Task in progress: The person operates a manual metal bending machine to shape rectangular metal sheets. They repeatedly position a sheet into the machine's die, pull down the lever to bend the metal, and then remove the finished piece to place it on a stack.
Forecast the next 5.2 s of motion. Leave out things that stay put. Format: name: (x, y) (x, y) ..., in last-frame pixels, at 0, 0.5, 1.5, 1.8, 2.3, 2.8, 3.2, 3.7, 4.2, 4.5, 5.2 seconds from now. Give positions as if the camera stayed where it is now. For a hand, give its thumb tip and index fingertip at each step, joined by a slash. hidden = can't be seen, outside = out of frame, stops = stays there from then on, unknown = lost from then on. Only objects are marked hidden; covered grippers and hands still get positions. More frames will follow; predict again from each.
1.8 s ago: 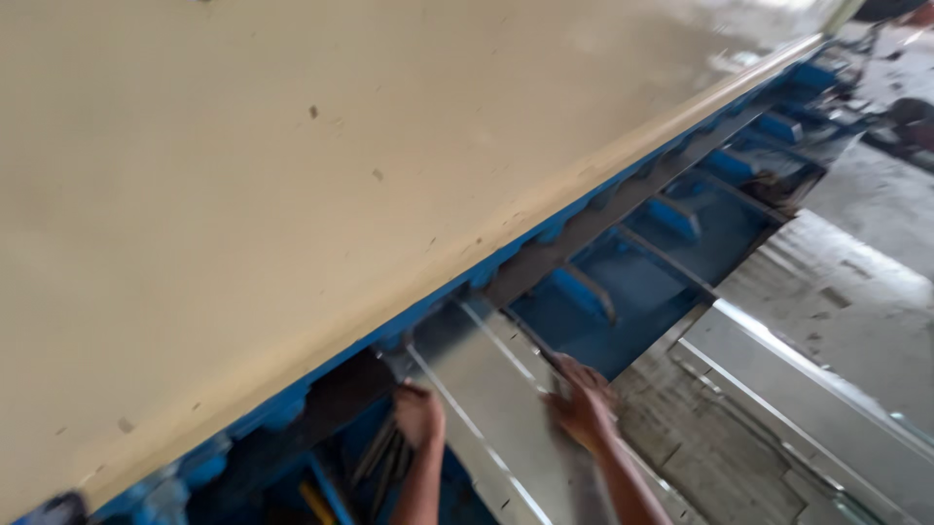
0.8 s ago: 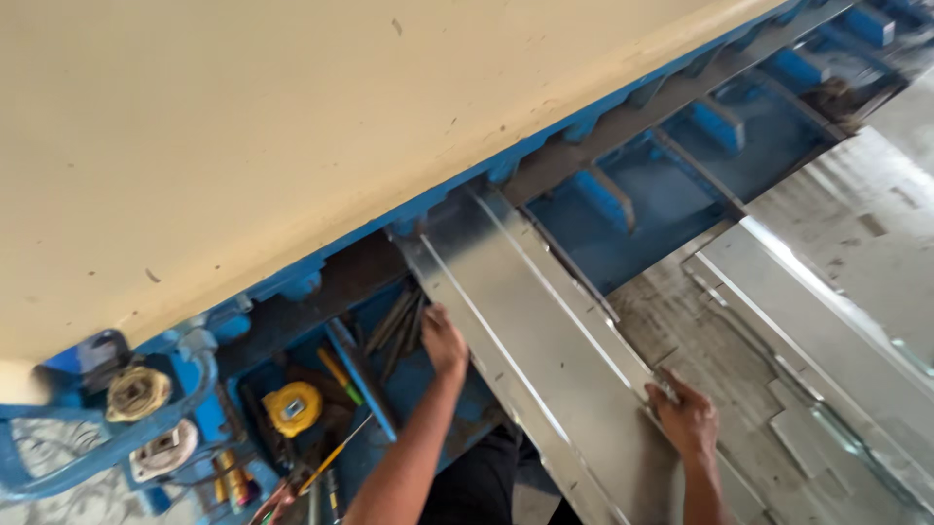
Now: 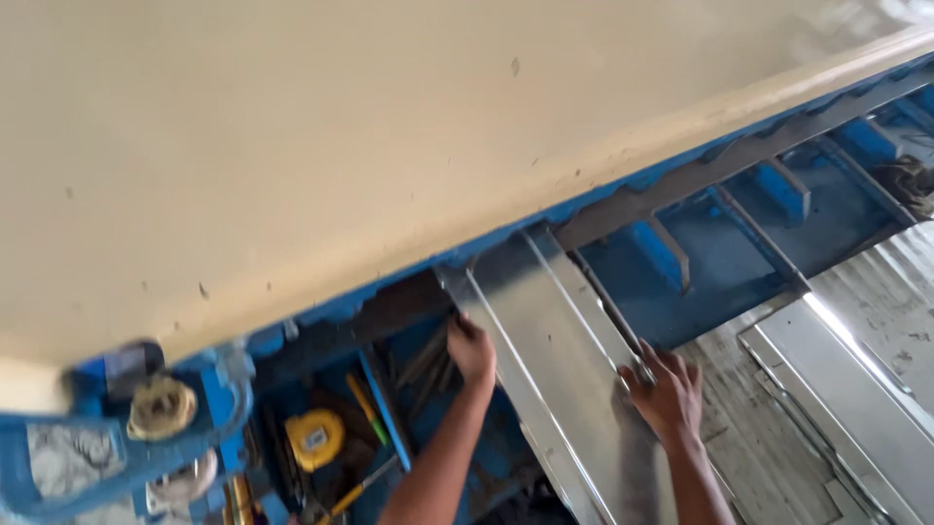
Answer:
ribbed silver metal sheet: (566, 382) (567, 385) (560, 381) (556, 375) (554, 373) (554, 373) (557, 372) (553, 368) (543, 366) (544, 361) (547, 371)
left hand: (465, 316)/(469, 321) (461, 308)/(465, 313) (456, 305)/(462, 305) (457, 304)/(462, 308) (455, 301)/(463, 309) (455, 305)/(460, 309) (457, 301)/(463, 305) (456, 297)/(462, 303) (455, 299)/(459, 300) stops
right hand: (625, 372)/(645, 343) (590, 348)/(605, 306) (588, 341)/(602, 303) (588, 342)/(603, 303) (586, 342)/(602, 303) (588, 340)/(602, 301) (588, 337)/(602, 300) (587, 335)/(601, 297) (586, 337)/(600, 304) (587, 337)/(607, 296) (650, 520)/(630, 442)

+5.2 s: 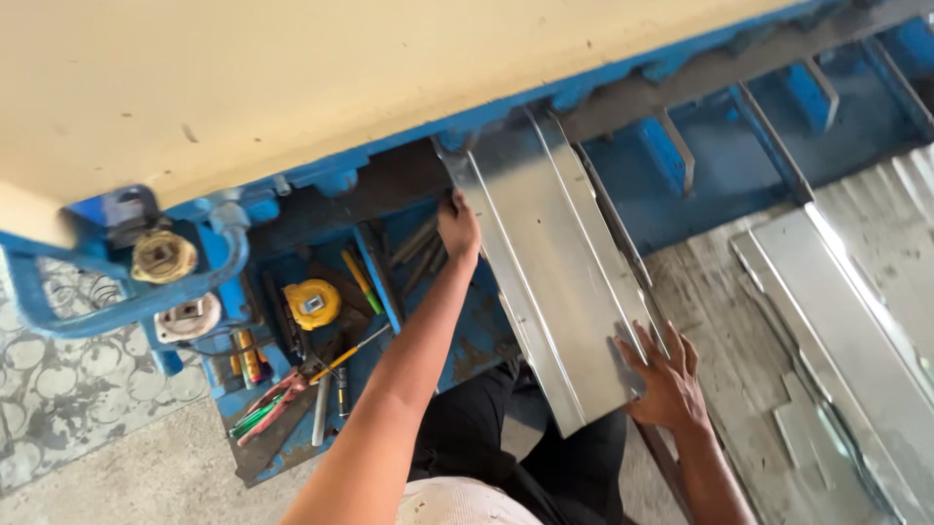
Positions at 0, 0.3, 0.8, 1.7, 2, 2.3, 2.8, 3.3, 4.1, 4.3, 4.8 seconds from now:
ribbed silver metal sheet: (546, 267) (539, 240) (533, 218) stops
left hand: (457, 190)/(458, 190) (470, 218)/(474, 223) (463, 196)/(466, 205) (462, 190)/(468, 198) stops
right hand: (623, 405)/(616, 336) (606, 354)/(595, 285) (594, 284)/(595, 225) (598, 267)/(609, 216) stops

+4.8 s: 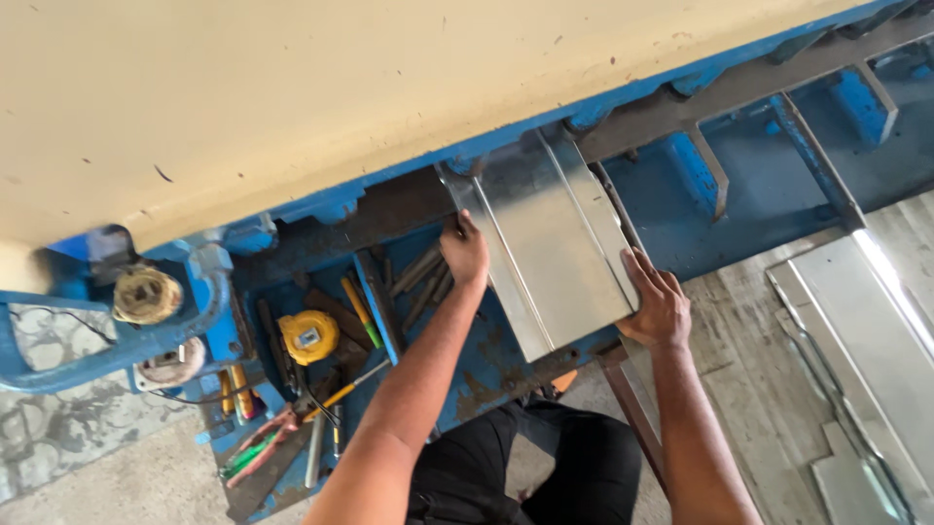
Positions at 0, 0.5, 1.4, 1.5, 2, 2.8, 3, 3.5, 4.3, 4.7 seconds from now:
ribbed silver metal sheet: (540, 241) (541, 238) (548, 240) (536, 248) (539, 242) (530, 196) (526, 189) (522, 185) stops
left hand: (464, 212)/(468, 217) (468, 207)/(472, 214) (522, 280)/(512, 280) (538, 280)/(527, 280) (509, 297)/(508, 295) (474, 216)/(480, 225) (466, 210)/(477, 227) (463, 206)/(473, 219) stops
right hand: (614, 304)/(628, 251) (616, 307)/(629, 251) (624, 331)/(655, 269) (603, 327)/(626, 275) (613, 314)/(642, 249) (573, 222)/(594, 166) (570, 220)/(597, 162) (565, 217)/(593, 166) stops

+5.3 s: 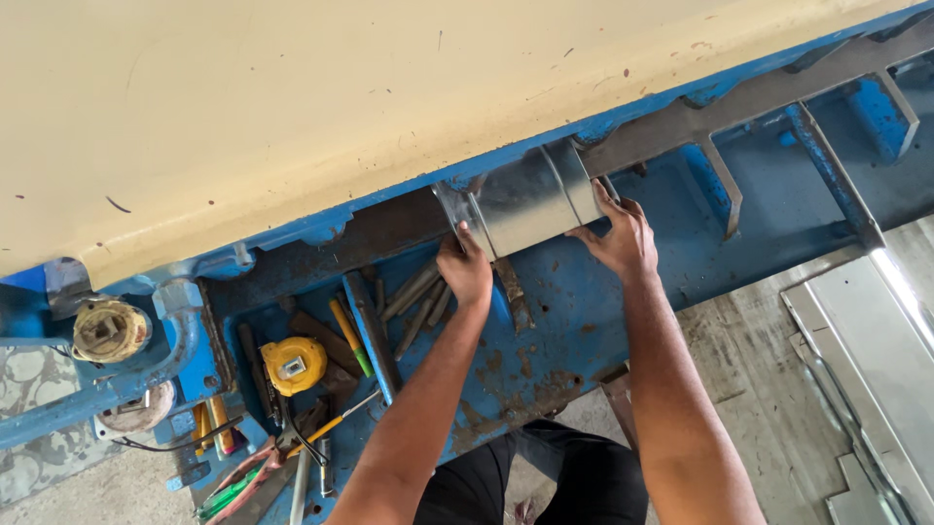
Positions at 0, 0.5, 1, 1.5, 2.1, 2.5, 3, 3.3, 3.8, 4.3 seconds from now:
left hand: (462, 224)/(473, 240) (467, 221)/(475, 231) (466, 221)/(474, 236) (468, 220)/(475, 236) (465, 221)/(470, 227) (460, 222)/(479, 233) (570, 395)/(559, 385) (603, 466)/(595, 451) outside outside
right hand: (565, 234)/(596, 180) (572, 231)/(601, 175) (571, 230)/(594, 183) (571, 231)/(594, 183) (568, 232)/(594, 179) (547, 243)/(545, 213) (536, 229)/(562, 225) (628, 456)/(637, 438) outside outside

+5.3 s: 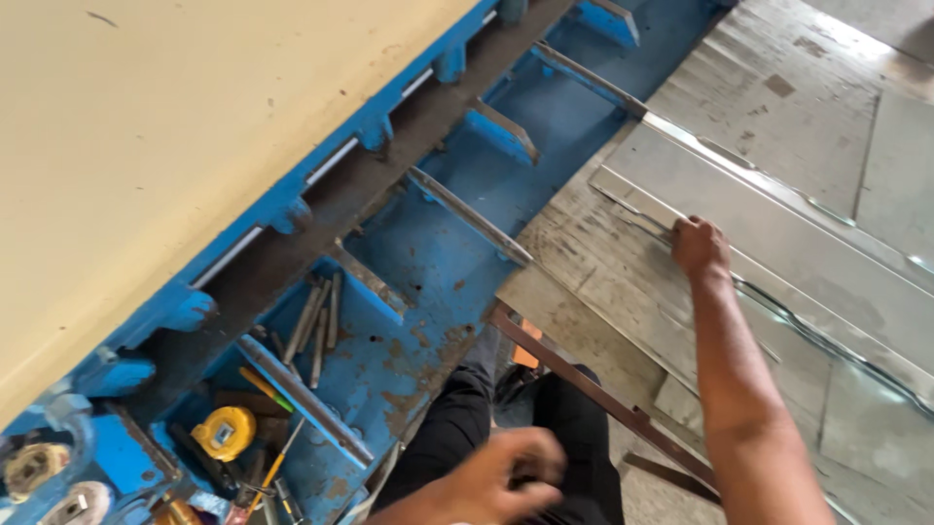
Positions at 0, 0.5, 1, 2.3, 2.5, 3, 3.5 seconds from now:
long ribbed silver metal sheet: (781, 255) (742, 341) (669, 317) (645, 297) (624, 346) (607, 346) (594, 330)
left hand: (548, 501)/(544, 480) (528, 458)/(522, 453) (519, 387)/(524, 378) (516, 340)/(528, 352) (462, 356)/(475, 365) (402, 314)/(416, 317) (372, 289)/(382, 300)
right hand: (673, 230)/(674, 229) (627, 344)/(615, 335) (555, 248)/(553, 251) (646, 370)/(637, 345) (586, 405)/(587, 394) (504, 394)/(495, 378) (616, 422)/(579, 394)

